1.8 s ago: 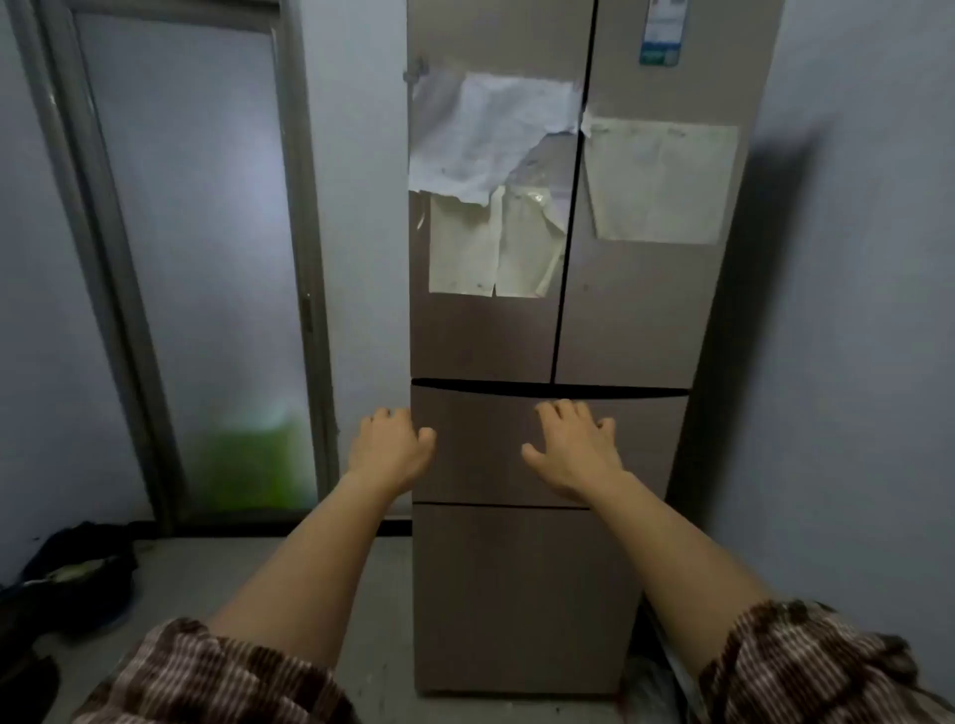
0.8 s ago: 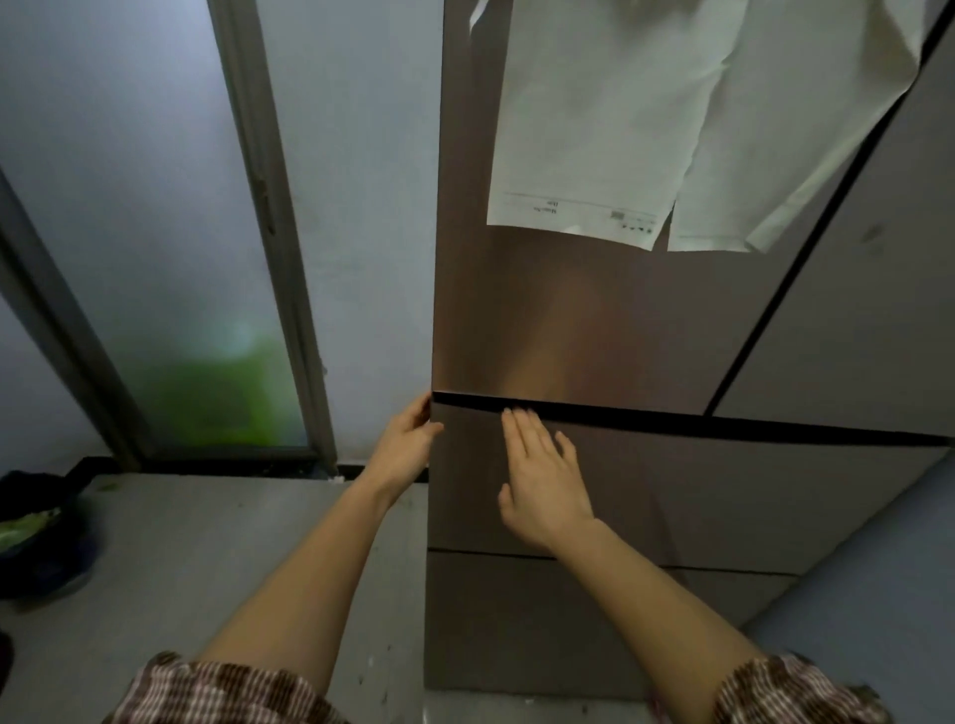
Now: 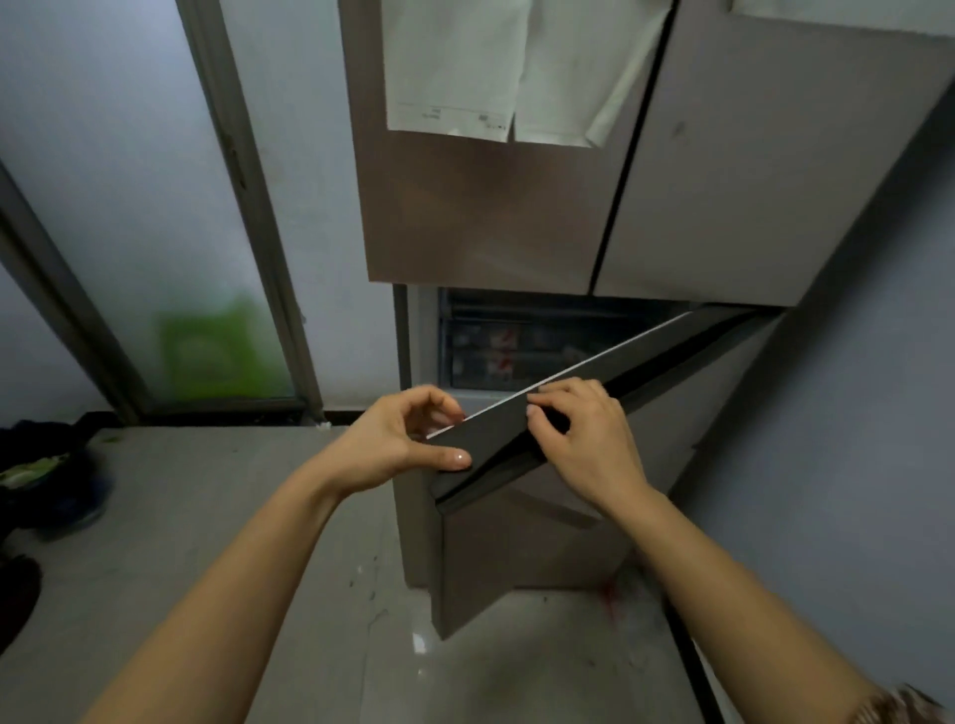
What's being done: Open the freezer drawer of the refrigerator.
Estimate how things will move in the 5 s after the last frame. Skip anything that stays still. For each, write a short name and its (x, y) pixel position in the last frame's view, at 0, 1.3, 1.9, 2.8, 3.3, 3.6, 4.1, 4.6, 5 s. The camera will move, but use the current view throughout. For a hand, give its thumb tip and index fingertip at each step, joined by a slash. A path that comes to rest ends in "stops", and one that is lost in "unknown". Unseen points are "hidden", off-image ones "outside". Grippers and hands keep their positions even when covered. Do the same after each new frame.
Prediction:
brown freezer door with white lining: (597, 455) (906, 580) (817, 483) stops
clear plastic freezer drawer: (530, 355) (530, 355) (530, 355) (530, 355) (530, 355) (546, 358) (554, 371) (563, 390) (566, 404)
left hand: (462, 465)/(460, 427) outside (589, 417)/(596, 379) (515, 336)/(515, 336) (500, 326)/(518, 336) (500, 327)/(512, 336) (504, 349)/(518, 360) (508, 383)/(526, 395) (510, 400)/(530, 409)
right hand: (529, 404)/(525, 394) outside (709, 414)/(704, 403) (569, 343)/(574, 334) (585, 327)/(566, 337) (585, 331)/(568, 334) (586, 356)/(574, 357) (601, 394)/(586, 397) (605, 409)/(590, 413)

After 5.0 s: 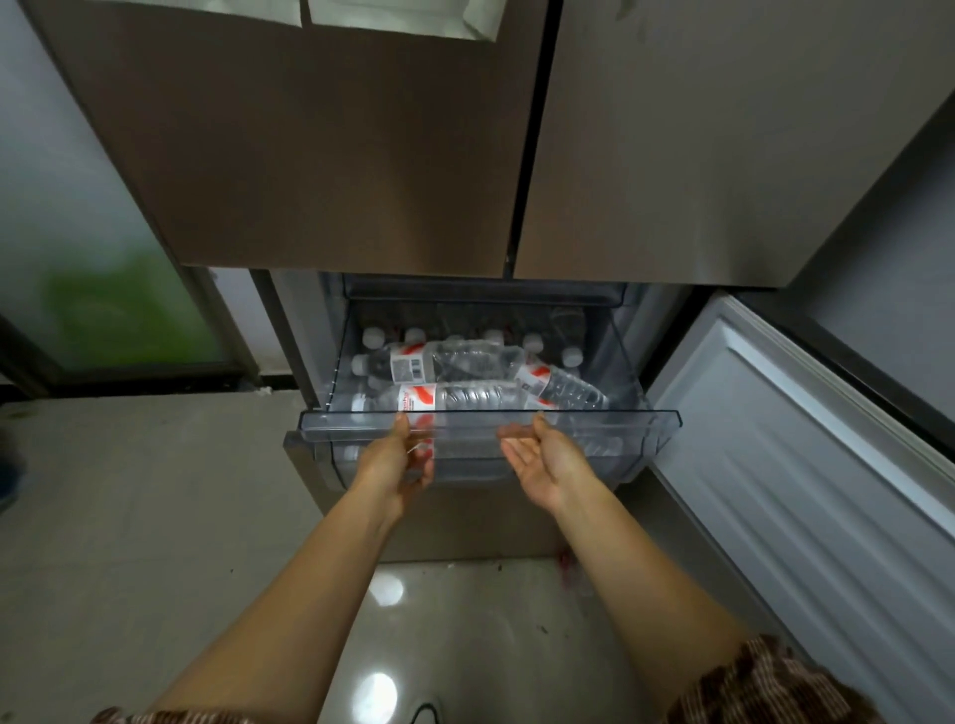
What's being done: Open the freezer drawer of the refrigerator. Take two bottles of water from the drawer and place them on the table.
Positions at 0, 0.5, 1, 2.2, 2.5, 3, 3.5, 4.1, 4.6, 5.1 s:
water bottle with red label: (451, 399) (451, 399) (451, 399) (428, 369) (411, 352) (471, 355) (464, 360) (474, 364) (254, 381) outside
water bottle with red label: (448, 363) (448, 363) (448, 363) (469, 329) (503, 357) (530, 386) (525, 396) (573, 371) (415, 362) outside
left hand: (406, 414)/(434, 423) (406, 408)/(420, 418) (421, 424)/(419, 440) (363, 376)/(369, 358) (396, 341)/(388, 329) (477, 334)/(470, 326) (464, 330)/(442, 326) (485, 331)/(466, 334) (238, 279)/(203, 254) outside
right hand: (532, 420)/(511, 427) (526, 405)/(523, 420) (525, 406)/(534, 436) (488, 364)/(493, 332) (528, 393)/(514, 346) (501, 391)/(494, 355) (499, 405)/(508, 396) (561, 351)/(561, 338) (351, 294)/(359, 258) outside

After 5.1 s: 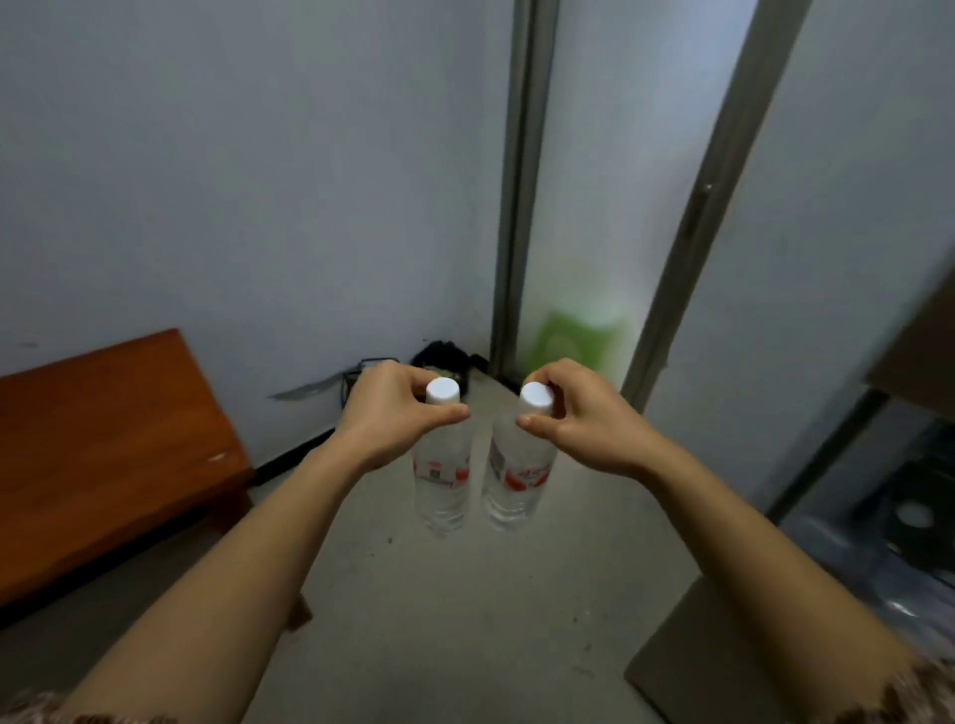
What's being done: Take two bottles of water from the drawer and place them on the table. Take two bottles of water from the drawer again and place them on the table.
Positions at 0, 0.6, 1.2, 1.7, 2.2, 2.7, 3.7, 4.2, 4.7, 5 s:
water bottle with red label: (442, 466) (75, 396) outside outside outside outside stops
water bottle with red label: (519, 463) (154, 385) outside outside outside stops
left hand: (467, 410)/(454, 403) (70, 335)/(44, 345) outside outside outside outside (273, 445)/(289, 433) (680, 500)/(683, 482) outside outside
right hand: (516, 416)/(526, 395) (96, 338)/(117, 323) outside outside outside outside (293, 498)/(339, 477) (739, 594)/(796, 583) outside outside

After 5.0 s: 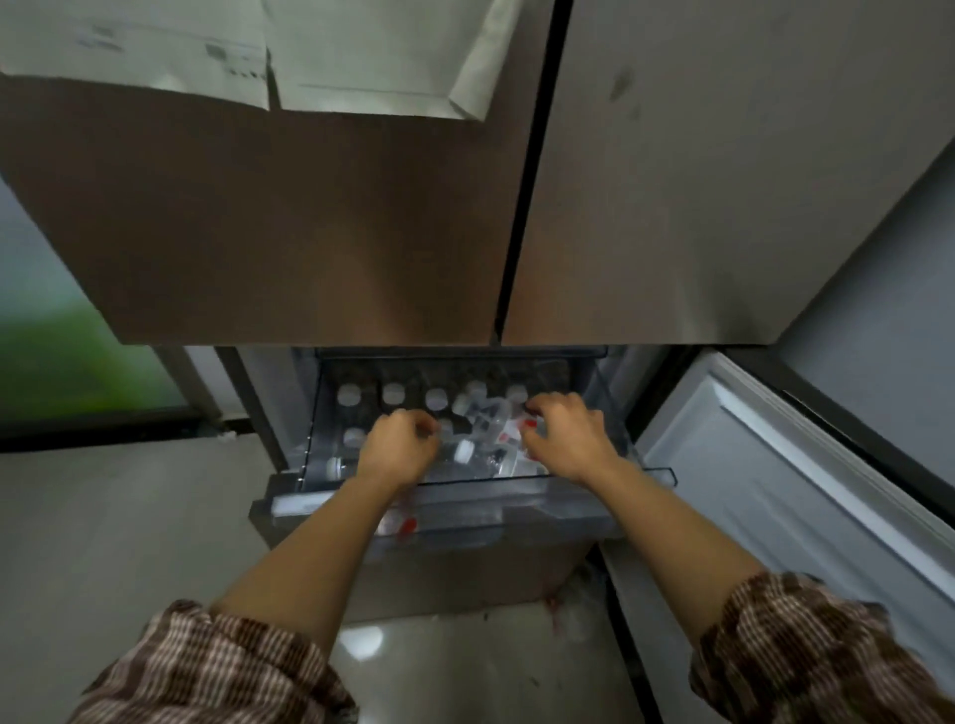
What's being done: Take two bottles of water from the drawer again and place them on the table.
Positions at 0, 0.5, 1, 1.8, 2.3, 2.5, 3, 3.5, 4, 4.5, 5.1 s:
water bottle with red label: (504, 464) (504, 464) (511, 466) (501, 434) (403, 444) (278, 601) hidden hidden hidden hidden hidden
water bottle with red label: (518, 431) (526, 427) (523, 416) (547, 419) (501, 428) (414, 532) outside hidden hidden hidden hidden
left hand: (432, 436)/(436, 427) (468, 465)/(469, 452) (479, 454)/(473, 447) (495, 411)/(475, 413) (406, 374)/(376, 380) (228, 488)/(163, 535) unknown
right hand: (522, 425)/(529, 409) (465, 412)/(458, 393) (486, 405)/(473, 364) (545, 403)/(554, 369) (495, 392)/(502, 338) (371, 484)/(372, 416) unknown

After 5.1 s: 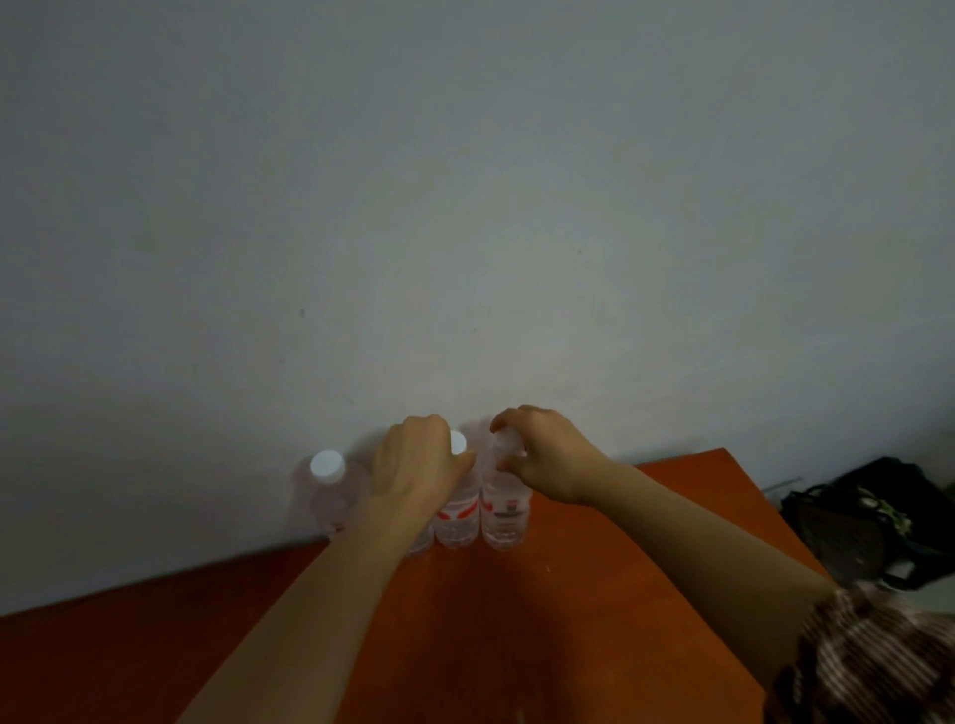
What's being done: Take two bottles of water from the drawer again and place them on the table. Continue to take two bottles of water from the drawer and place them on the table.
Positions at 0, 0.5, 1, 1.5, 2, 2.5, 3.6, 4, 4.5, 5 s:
left hand: (462, 444)/(438, 458) (467, 443)/(438, 437) (458, 440)/(435, 443) (464, 432)/(460, 390) (857, 654)/(823, 591) unknown
right hand: (497, 457)/(493, 417) (500, 447)/(492, 410) (496, 445)/(491, 405) (523, 453)/(531, 402) outside unknown

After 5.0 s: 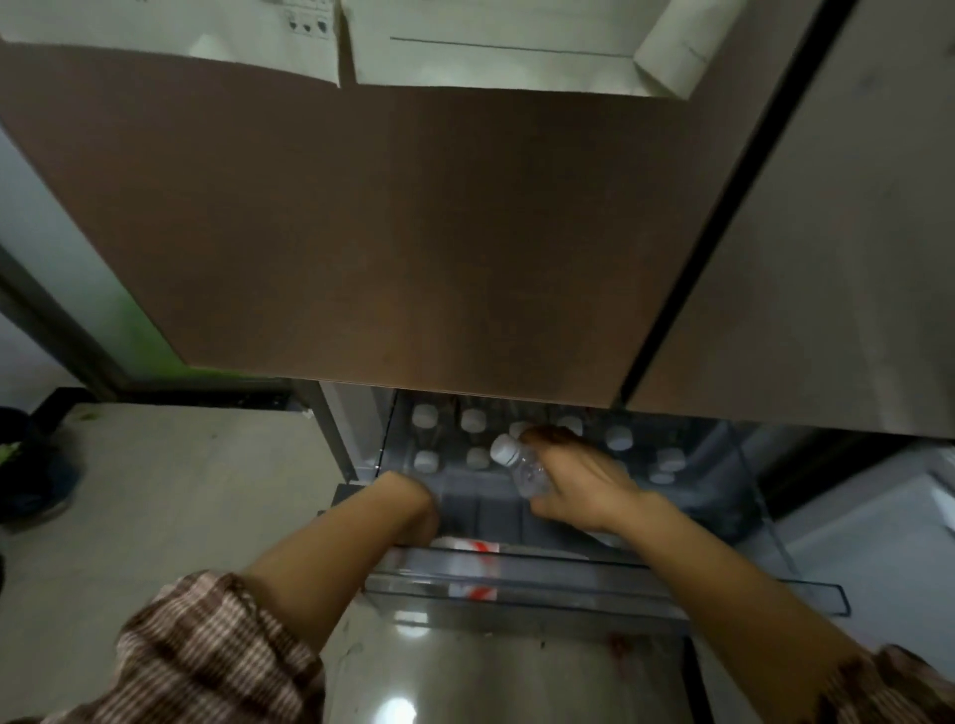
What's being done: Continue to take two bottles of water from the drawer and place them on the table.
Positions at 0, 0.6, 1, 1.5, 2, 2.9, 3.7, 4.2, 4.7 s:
water bottle with red label: (549, 484) (576, 497) (590, 535) outside hidden hidden hidden hidden hidden
water bottle with red label: (489, 570) (511, 521) (518, 536) hidden hidden hidden hidden hidden hidden
left hand: (418, 538)/(415, 534) (514, 481)/(481, 463) (528, 510)/(493, 493) outside unknown
right hand: (529, 491)/(517, 438) (559, 468)/(571, 431) (579, 533)/(578, 480) outside unknown

